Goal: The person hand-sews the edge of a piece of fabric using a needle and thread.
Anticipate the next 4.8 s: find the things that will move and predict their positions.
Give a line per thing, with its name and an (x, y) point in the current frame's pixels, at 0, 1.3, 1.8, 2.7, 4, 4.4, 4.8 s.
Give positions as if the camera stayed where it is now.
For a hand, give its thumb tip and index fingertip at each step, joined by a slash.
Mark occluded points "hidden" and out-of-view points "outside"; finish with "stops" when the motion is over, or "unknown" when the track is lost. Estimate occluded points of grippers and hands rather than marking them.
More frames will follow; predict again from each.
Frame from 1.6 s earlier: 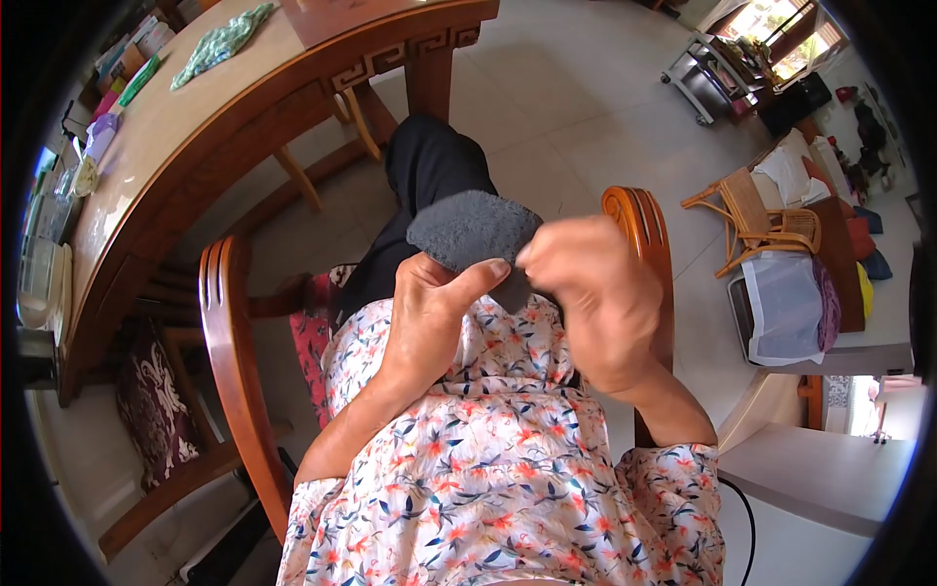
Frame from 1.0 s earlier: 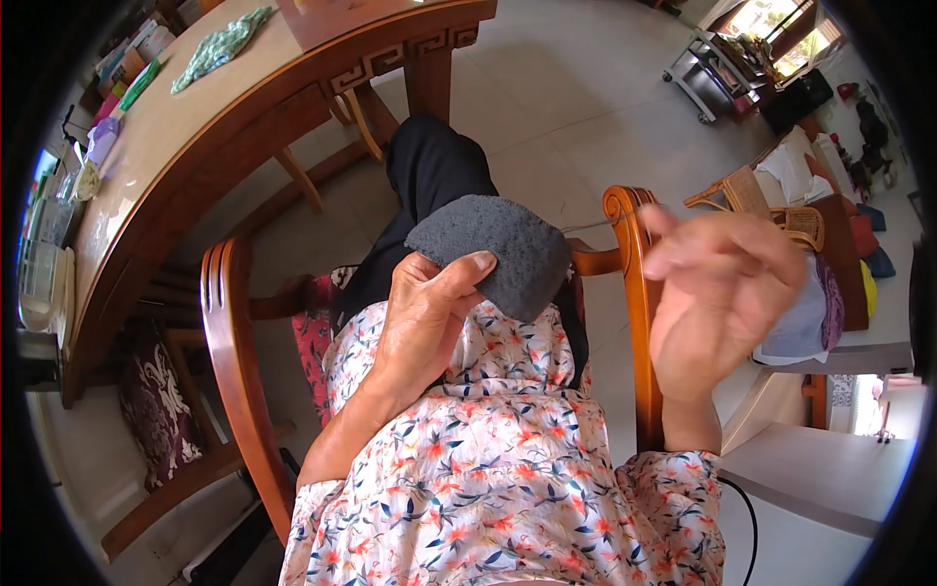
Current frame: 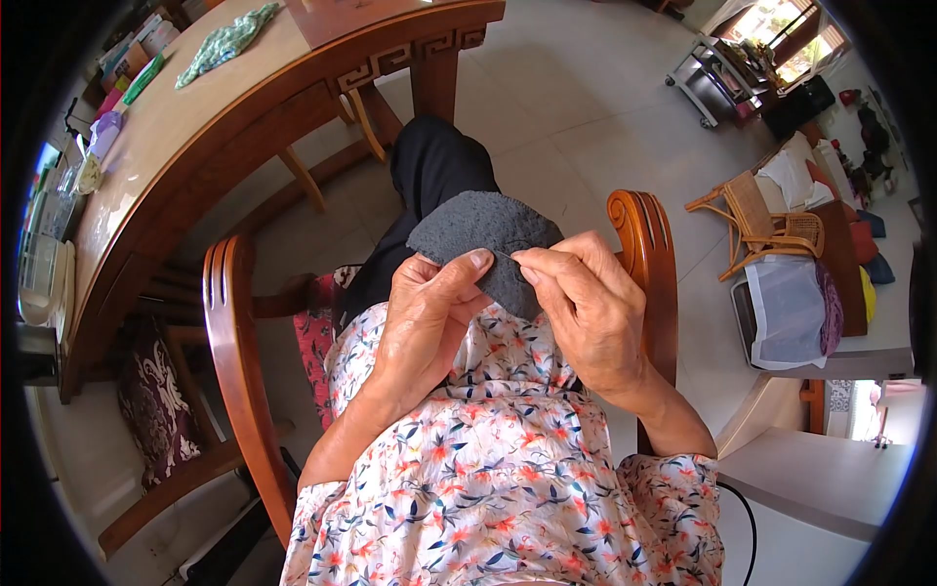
dark gray fabric piece: (486, 242) (482, 236) (483, 234) (457, 230) (490, 233) stops
left hand: (475, 254)/(479, 267) (471, 258)/(475, 271) (477, 260)/(479, 268) (494, 275)/(501, 270) (470, 254)/(481, 259) (465, 252)/(482, 258) (472, 261)/(485, 278)
right hand: (535, 276)/(529, 253) (519, 265)/(525, 259) (518, 266)/(526, 261) (525, 263)/(512, 255) (533, 273)/(529, 255) stops

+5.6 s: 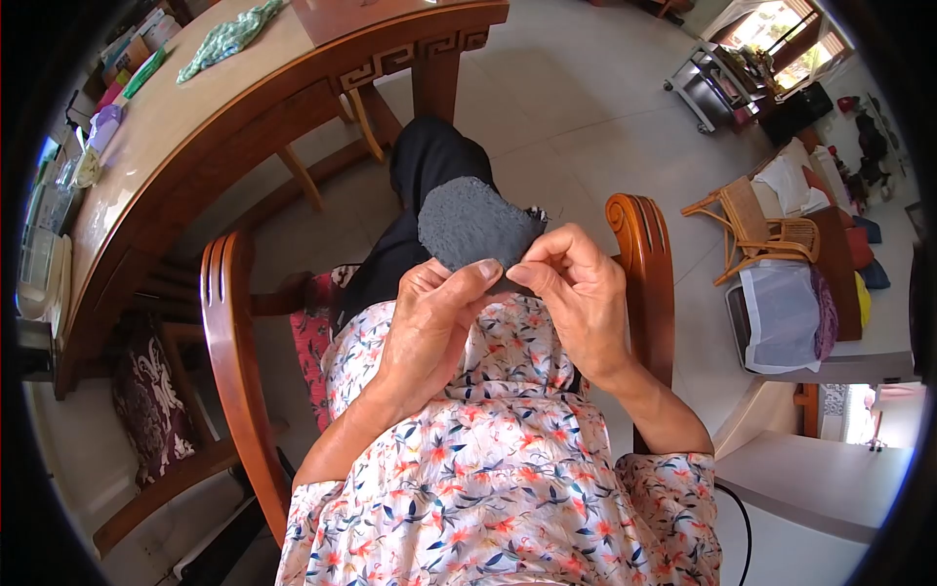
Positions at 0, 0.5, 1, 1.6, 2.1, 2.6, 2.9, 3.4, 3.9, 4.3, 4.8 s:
dark gray fabric piece: (477, 231) (461, 224) (503, 252) (492, 234) (479, 228) (476, 230) (473, 231) (473, 232) (452, 226) (472, 238) (460, 233)
sewing needle with dark thread: (505, 272) (501, 264) (670, 225) (512, 270) (505, 258) (507, 260) (509, 262) (511, 267) (496, 268) (541, 262) (519, 265)
left hand: (478, 267)/(485, 283) (492, 271)/(494, 267) (495, 264)/(501, 266) (471, 250)/(469, 266) (460, 250)/(469, 261) (462, 264)/(481, 270) (466, 265)/(479, 282) (469, 260)/(462, 290) (489, 269)/(489, 290) (497, 273)/(501, 290) (489, 284)/(484, 298)
right hand: (515, 271)/(526, 264) (518, 269)/(512, 256) (681, 226)/(665, 199) (536, 281)/(535, 265) (530, 276)/(527, 256) (533, 271)/(530, 257) (530, 264)/(530, 257) (523, 269)/(526, 258) (516, 278)/(509, 257) (571, 258)/(578, 252) (530, 264)/(539, 262)

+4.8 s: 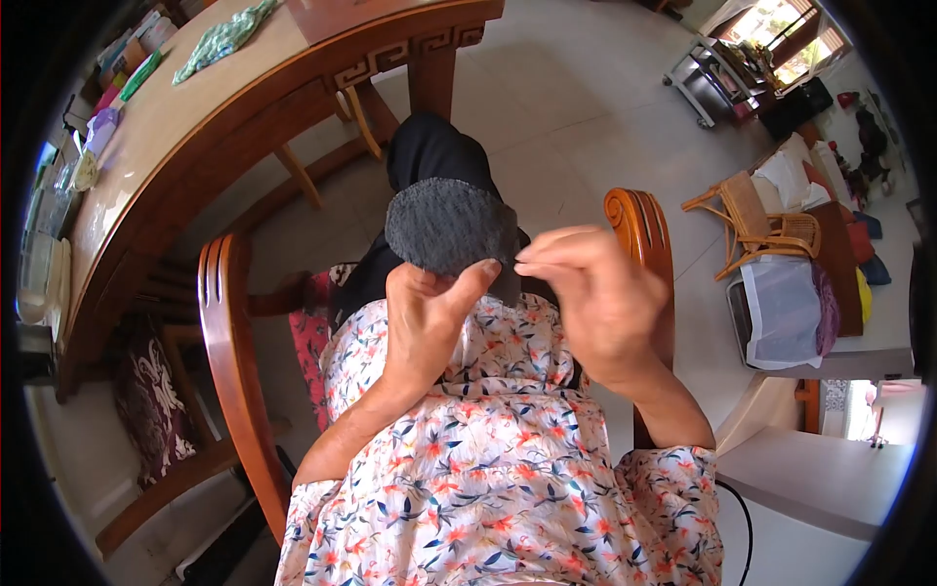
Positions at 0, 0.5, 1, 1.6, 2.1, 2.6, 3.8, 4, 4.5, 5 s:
dark gray fabric piece: (457, 230) (476, 237) (467, 229) (464, 227) (464, 227) (464, 230) (454, 229) (458, 233) (474, 237) (462, 230)
sewing needle with dark thread: (515, 262) (508, 259) (502, 255) (498, 254) (501, 257) (504, 261) (491, 267) (494, 267) (728, 245) (499, 258)
left hand: (487, 282)/(481, 295) (474, 257)/(482, 282) (465, 251)/(462, 291) (465, 249)/(468, 289) (466, 254)/(468, 296) (469, 260)/(474, 292) (483, 278)/(494, 278) (486, 275)/(495, 272) (478, 262)/(479, 278) (463, 261)/(482, 272)
right hand: (527, 261)/(535, 259) (717, 265)/(714, 251) (533, 276)/(520, 254) (535, 280)/(523, 255) (534, 270)/(524, 251) (525, 263)/(520, 253) (513, 272)/(505, 260) (520, 277)/(510, 264) (724, 249)/(729, 221) (529, 274)/(521, 257)

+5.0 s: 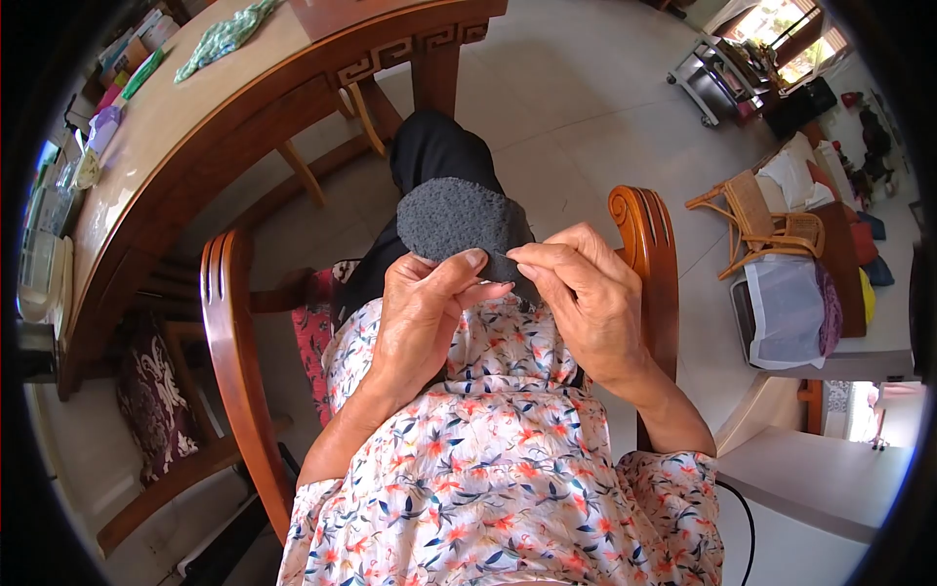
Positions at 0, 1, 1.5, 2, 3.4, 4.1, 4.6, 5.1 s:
dark gray fabric piece: (466, 227) (462, 225) (467, 232) (461, 226) (499, 272) (496, 214) (516, 224) (504, 226)
sewing needle with dark thread: (502, 255) (501, 255) (508, 269) (494, 261) (536, 237) (570, 203) (720, 234) (542, 237)
left hand: (467, 258)/(485, 269) (464, 257)/(482, 277) (474, 270)/(487, 284) (483, 277)/(486, 263) (491, 204)/(473, 190) (484, 215)/(469, 232) (509, 221)/(511, 233) (500, 232)/(512, 231)
right hand: (532, 271)/(525, 255) (531, 262)/(521, 250) (520, 265)/(525, 258) (513, 266)/(507, 253) (535, 237)/(542, 252) (580, 196)/(575, 203) (768, 266)/(764, 239) (567, 257)/(565, 235)

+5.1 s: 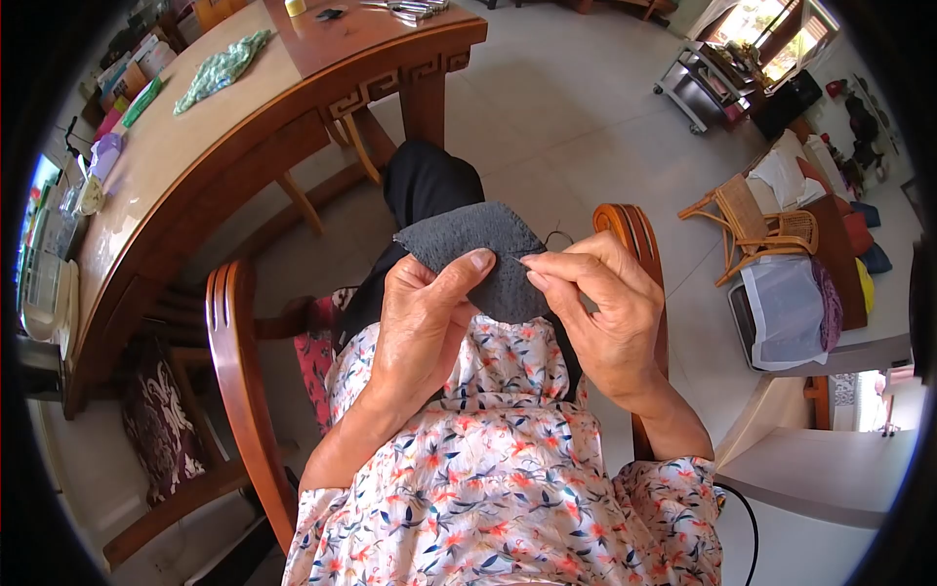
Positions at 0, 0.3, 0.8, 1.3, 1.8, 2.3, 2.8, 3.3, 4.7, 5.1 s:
dark gray fabric piece: (480, 253) (478, 255) (474, 253) (462, 253) (489, 261) (509, 280) (498, 274) (483, 272) stops
sewing needle with dark thread: (518, 261) (517, 262) (517, 263) (516, 280) (541, 243) (562, 212) (592, 205) (533, 261) hidden hidden
left hand: (477, 259)/(488, 258) (481, 263)/(495, 253) (490, 265)/(501, 255) (498, 294)/(503, 273) (505, 282)/(502, 249) (499, 279)/(506, 251) (488, 273)/(486, 250) (480, 270)/(474, 246) (487, 279)/(481, 255) (491, 284)/(487, 260)
right hand: (543, 278)/(539, 258) (543, 276)/(538, 259) (539, 277)/(537, 260) (531, 276)/(542, 275) (534, 261)/(513, 255) (573, 216)/(568, 219) (607, 207)/(605, 206) (540, 269)/(530, 262) (528, 277)/(523, 272) (527, 279)/(523, 274)

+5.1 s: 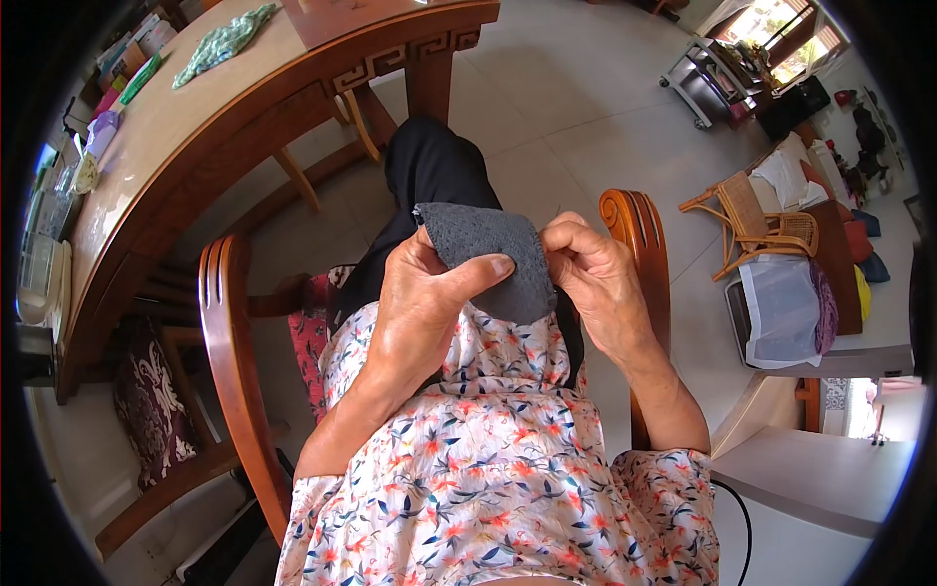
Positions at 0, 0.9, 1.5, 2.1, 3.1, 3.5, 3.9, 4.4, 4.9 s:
dark gray fabric piece: (489, 253) (478, 246) (478, 244) (489, 247) (478, 242) (472, 237) (498, 248) (499, 255) (492, 249)
sewing needle with dark thread: hidden (512, 255) (533, 248) (574, 274) (516, 245) (520, 260) (539, 233) (560, 205) hidden
right hand: (536, 259)/(532, 254) (529, 267)/(522, 250) (547, 261)/(548, 251) (604, 252)/(605, 243) (542, 268)/(537, 245) (534, 259)/(544, 262) (536, 239)/(519, 240) (577, 205)/(572, 209) (588, 208)/(574, 219)

